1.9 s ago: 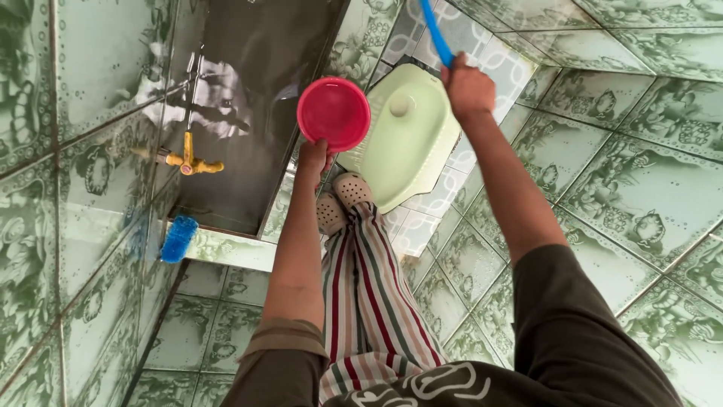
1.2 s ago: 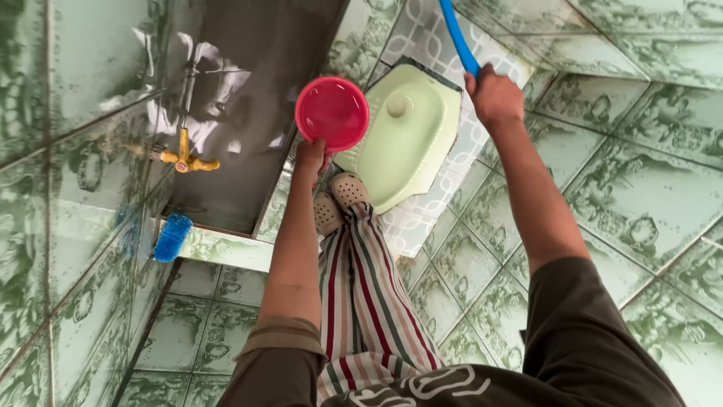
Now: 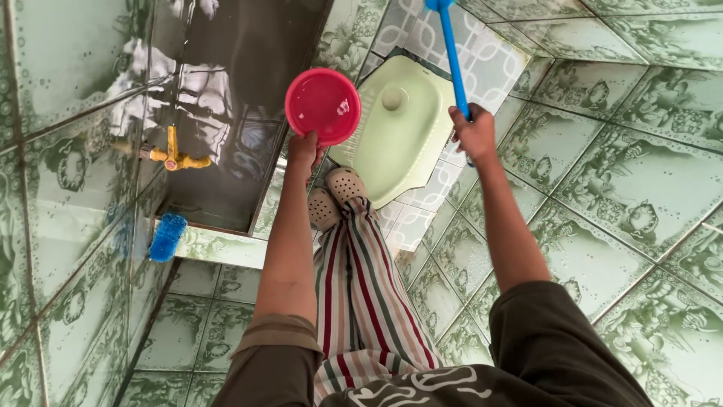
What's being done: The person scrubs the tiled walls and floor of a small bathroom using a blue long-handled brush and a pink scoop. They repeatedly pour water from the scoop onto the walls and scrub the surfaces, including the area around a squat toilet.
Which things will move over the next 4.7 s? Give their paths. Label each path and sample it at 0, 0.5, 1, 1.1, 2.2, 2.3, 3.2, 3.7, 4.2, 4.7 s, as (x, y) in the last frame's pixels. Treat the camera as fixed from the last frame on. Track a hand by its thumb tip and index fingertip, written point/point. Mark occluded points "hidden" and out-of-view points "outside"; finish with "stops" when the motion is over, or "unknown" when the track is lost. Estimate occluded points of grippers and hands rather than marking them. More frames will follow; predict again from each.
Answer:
pink water scoop: (322, 107) (320, 105) (317, 107) (318, 108) (313, 94) (315, 96) (285, 98) (272, 126) stops
blue long-handled brush: (453, 62) (419, 72) (417, 79) (400, 102) (380, 78) (371, 94) (380, 48) (364, 111) (343, 91) (327, 97)
left hand: (317, 135)/(325, 144) (316, 135)/(324, 144) (313, 135)/(321, 145) (314, 136)/(322, 145) (322, 124)/(318, 141) (323, 123)/(315, 143) (300, 125)/(305, 141) (288, 151)/(291, 167) stops
right hand: (451, 108)/(452, 113) (421, 113)/(428, 100) (416, 123)/(427, 108) (401, 155)/(411, 138) (392, 129)/(400, 102) (387, 148)/(395, 122) (378, 99)/(394, 77) (401, 160)/(397, 137) (390, 132)/(383, 112) (352, 135)/(365, 119)

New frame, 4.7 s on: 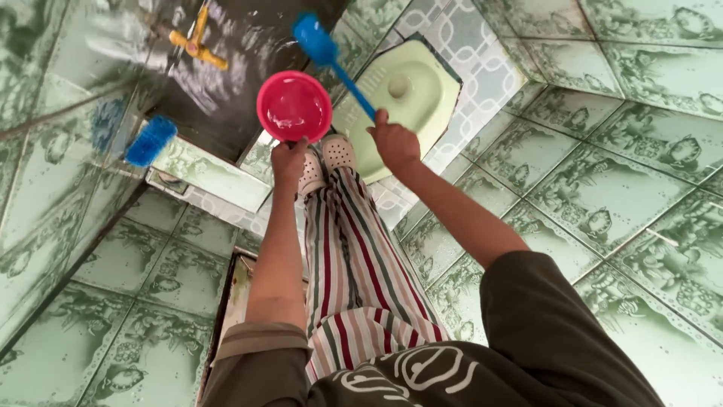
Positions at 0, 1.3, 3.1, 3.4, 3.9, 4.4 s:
pink water scoop: (294, 110) (332, 55) (312, 59) (313, 48) outside outside
blue long-handled brush: (352, 88) (429, 60) (455, 32) (528, 89) (467, 105) (537, 142)
left hand: (303, 135)/(303, 148) (334, 89)/(325, 104) (315, 88)/(307, 103) (318, 82)/(313, 96) (372, 27)/(375, 41) (369, 21)/(366, 32)
right hand: (370, 130)/(384, 117) (433, 67)/(423, 81) (466, 49)/(472, 58) (519, 103)/(519, 112) (458, 126)/(450, 131) (509, 166)/(500, 166)

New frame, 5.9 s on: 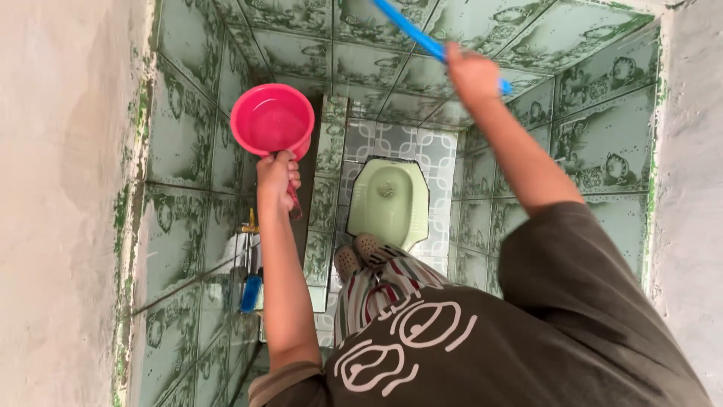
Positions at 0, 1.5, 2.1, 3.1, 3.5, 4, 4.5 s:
pink water scoop: (272, 122) (249, 130) (265, 106) (234, 60) (214, 79) (230, 91) (233, 92)
blue long-handled brush: (416, 34) outside outside outside outside outside outside
left hand: (294, 152)/(286, 157) (276, 158)/(274, 165) (286, 120)/(284, 124) (264, 99)/(273, 101) (255, 126)/(264, 124) (266, 134)/(274, 132) (268, 138)/(277, 137)
right hand: (457, 65)/(457, 55) (345, 10)/(356, 17) (371, 28)/(373, 36) (311, 18)/outside outside (297, 25)/outside (299, 41)/(291, 5)

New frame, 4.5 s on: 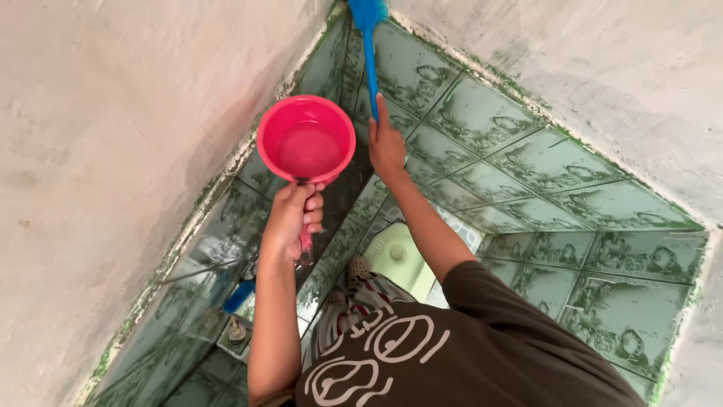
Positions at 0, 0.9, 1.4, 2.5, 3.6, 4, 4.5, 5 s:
pink water scoop: (306, 141) (315, 149) (317, 164) (304, 175) (292, 176) (291, 174) (295, 179) (291, 180)
blue long-handled brush: (371, 68) (392, 63) (375, 88) (374, 112) (368, 109) (399, 60) (387, 95) (361, 136)
left hand: (315, 187)/(321, 189) (319, 197)/(325, 197) (322, 209)/(328, 211) (312, 217)/(320, 218) (303, 218)/(310, 220) stops
right hand: (369, 123)/(377, 96) (398, 89)/(397, 75) (386, 126)/(387, 111) (383, 143)/(377, 168) (374, 148)/(368, 172) (397, 91)/(389, 110) (390, 129)/(386, 145) (372, 172)/(368, 195)

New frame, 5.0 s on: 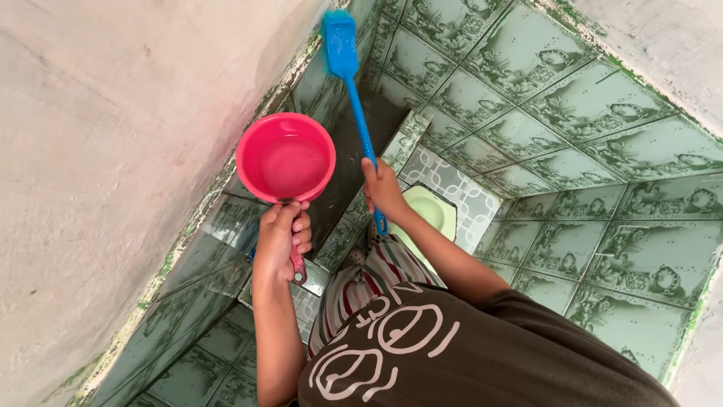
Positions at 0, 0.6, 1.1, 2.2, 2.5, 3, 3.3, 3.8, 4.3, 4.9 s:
pink water scoop: (286, 161) (287, 165) (285, 165) (263, 169) (264, 169) (255, 179) (253, 179) (259, 170) (283, 37) (266, 107)
blue long-handled brush: (358, 113) (352, 121) (372, 91) (373, 49) (332, 105) (353, 47) (334, 78) (338, 93) (366, 100) (354, 54)
left hand: (299, 204)/(305, 207) (300, 206)/(307, 209) (297, 207)/(304, 210) (283, 210)/(290, 212) (284, 211)/(292, 212) (276, 219)/(284, 222) (275, 217)/(283, 219) (279, 196)/(283, 192) (308, 61)/(300, 58) (283, 125)/(281, 126)
right hand: (370, 151)/(366, 175) (367, 154)/(362, 184) (377, 127)/(372, 154) (373, 84)/(369, 103) (347, 139)/(347, 159) (359, 79)/(351, 106) (341, 115)/(342, 134) (347, 127)/(346, 146) (374, 128)/(382, 145) (367, 86)/(361, 113)

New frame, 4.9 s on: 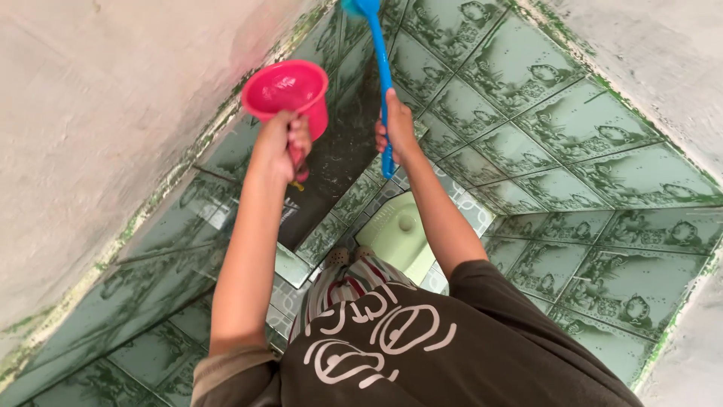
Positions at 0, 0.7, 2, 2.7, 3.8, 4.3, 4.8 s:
pink water scoop: (286, 96) (259, 143) (225, 173) (240, 160) (249, 160) (254, 158) (265, 161)
blue long-handled brush: (381, 57) (369, 63) (312, 124) (318, 146) (355, 98) (389, 61) (391, 63)
left hand: (300, 117)/(298, 118) (276, 176)/(283, 181) (251, 201)/(258, 205) (260, 194)/(268, 198) (265, 194)/(272, 199) (269, 194)/(275, 200) (278, 197)/(282, 205)
right hand: (389, 90)/(379, 116) (371, 97)/(362, 125) (333, 163)/(333, 185) (340, 185)/(342, 208) (364, 133)/(358, 156) (390, 93)/(381, 118) (389, 95)/(381, 121)

